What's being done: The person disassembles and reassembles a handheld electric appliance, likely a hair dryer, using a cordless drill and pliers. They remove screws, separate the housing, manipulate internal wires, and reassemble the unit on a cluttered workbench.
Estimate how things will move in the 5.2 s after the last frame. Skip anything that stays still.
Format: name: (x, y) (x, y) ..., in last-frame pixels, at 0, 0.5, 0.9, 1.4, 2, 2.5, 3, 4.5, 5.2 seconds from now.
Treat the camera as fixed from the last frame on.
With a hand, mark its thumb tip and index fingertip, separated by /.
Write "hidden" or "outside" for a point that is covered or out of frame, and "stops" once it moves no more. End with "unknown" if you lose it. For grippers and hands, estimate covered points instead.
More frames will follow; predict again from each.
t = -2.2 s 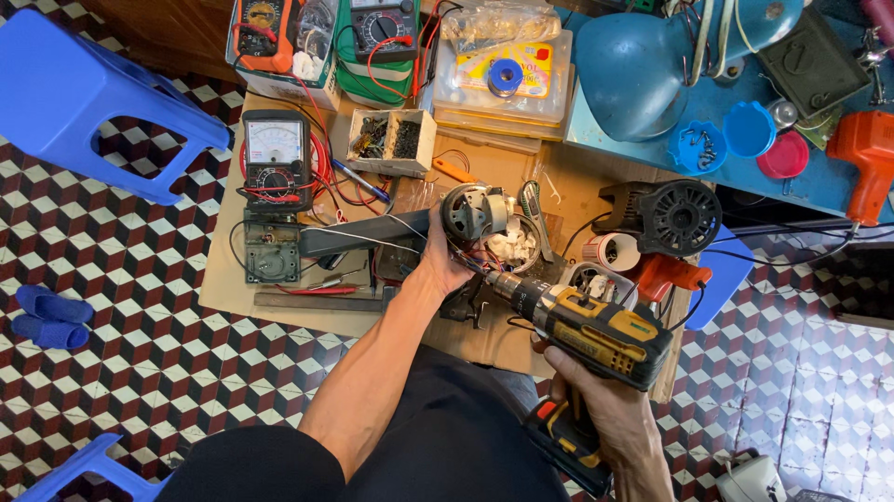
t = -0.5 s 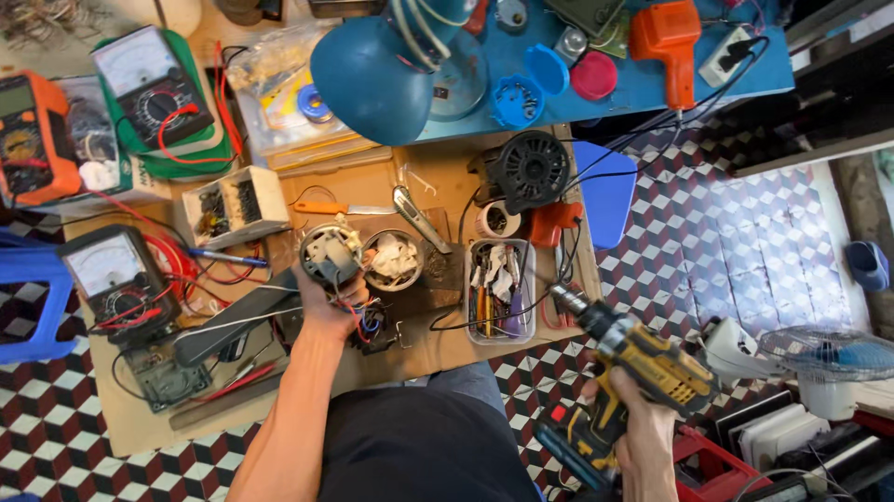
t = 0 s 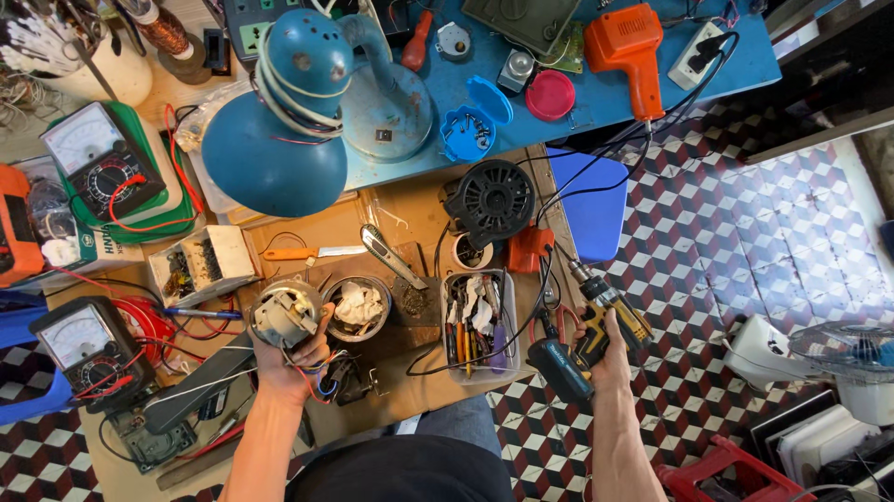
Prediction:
yellow and black cordless drill: (606, 318) (592, 297) (560, 292) stops
round metal electric motor: (285, 312) (284, 317) (294, 294) (290, 282) (302, 281) (309, 280) (330, 261) hidden (345, 286)
long dark gray support arm with white ties: (200, 383) (203, 383) (192, 362) (173, 361) (183, 361) (184, 359) (201, 365) stops
small wired swing motor with bracket: (285, 326) (285, 327) (280, 302) (241, 310) (333, 356) (274, 383) stops
left hand: (257, 304)/(310, 301) (249, 313)/(311, 313) (260, 293)/(309, 292) (257, 283)/(306, 270) (264, 283)/(312, 278) (266, 279)/(312, 275) (267, 283)/(330, 268) (442, 82)/(446, 97) (295, 325)/(272, 293)
right hand: (610, 303)/(586, 303) (564, 316)/(567, 318) (511, 285)/(524, 279) (296, 298)/(322, 254) (379, 340)/(381, 345) (327, 285)/(361, 266) (308, 273)/(352, 240) (349, 322)/(365, 297) (336, 308)/(369, 250)

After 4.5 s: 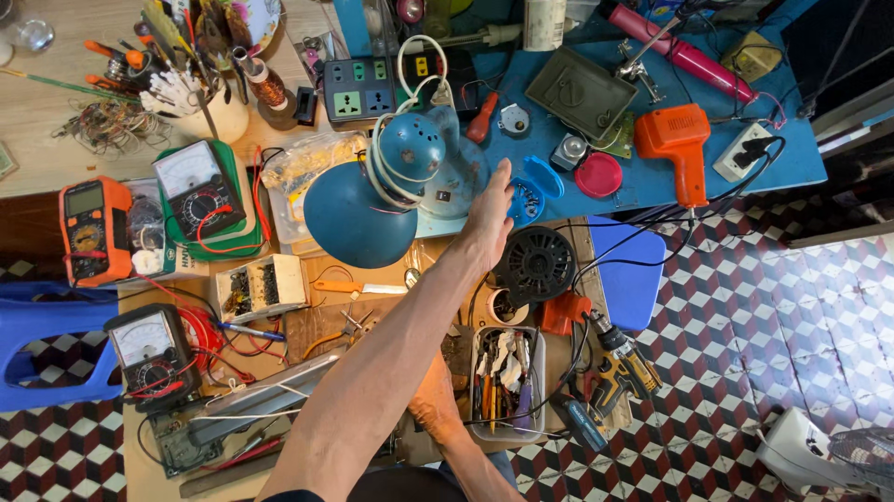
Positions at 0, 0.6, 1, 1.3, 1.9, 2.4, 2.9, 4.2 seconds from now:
round metal electric motor: hidden (398, 331) (432, 335) (415, 333) (404, 334) (399, 336) (396, 326) (375, 326)
left hand: (508, 162)/(506, 170) (342, 362)/(326, 328) (374, 353)/(347, 315) (384, 355)/(365, 313) (402, 370)/(369, 315) (396, 370)/(366, 317) (386, 337)/(367, 312) (397, 347)/(350, 321)
right hand: (392, 366)/(408, 343) (384, 353)/(421, 302) (411, 362)/(452, 309) (401, 363)/(432, 301) (393, 369)/(427, 311) (388, 368)/(419, 313) (389, 358)/(413, 302) (475, 375)/(474, 345)

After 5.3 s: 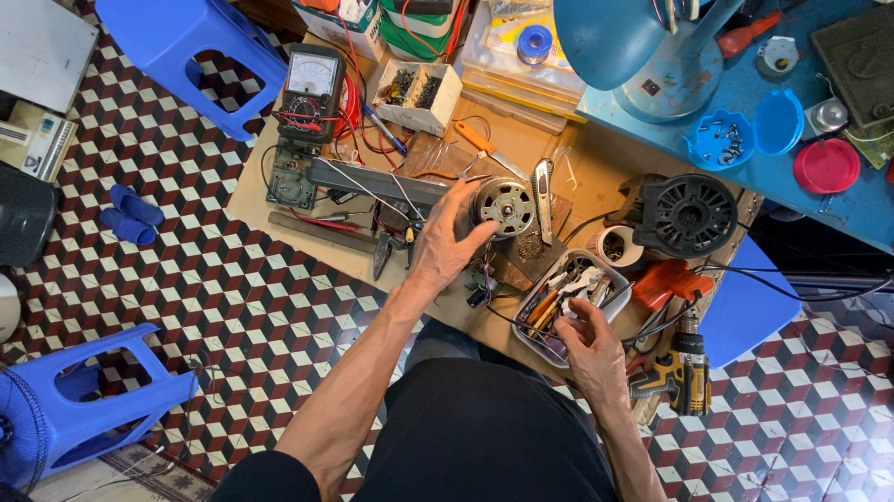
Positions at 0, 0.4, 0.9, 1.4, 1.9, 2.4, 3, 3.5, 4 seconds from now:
left hand: (490, 227)/(472, 181) (460, 232)/(452, 200) (496, 241)/(474, 191) (499, 252)/(473, 193) (490, 253)/(463, 194) (436, 272)/(440, 254) (492, 312)/(477, 285) (473, 307)/(475, 295) (490, 261)/(465, 206)
right hand: (560, 323)/(571, 304) (559, 314)/(570, 294) (548, 310)/(559, 288) (552, 322)/(563, 300) (552, 320)/(564, 299) (555, 320)/(567, 299) (559, 326)/(570, 306) (554, 322)/(564, 303) (530, 303)/(536, 287)

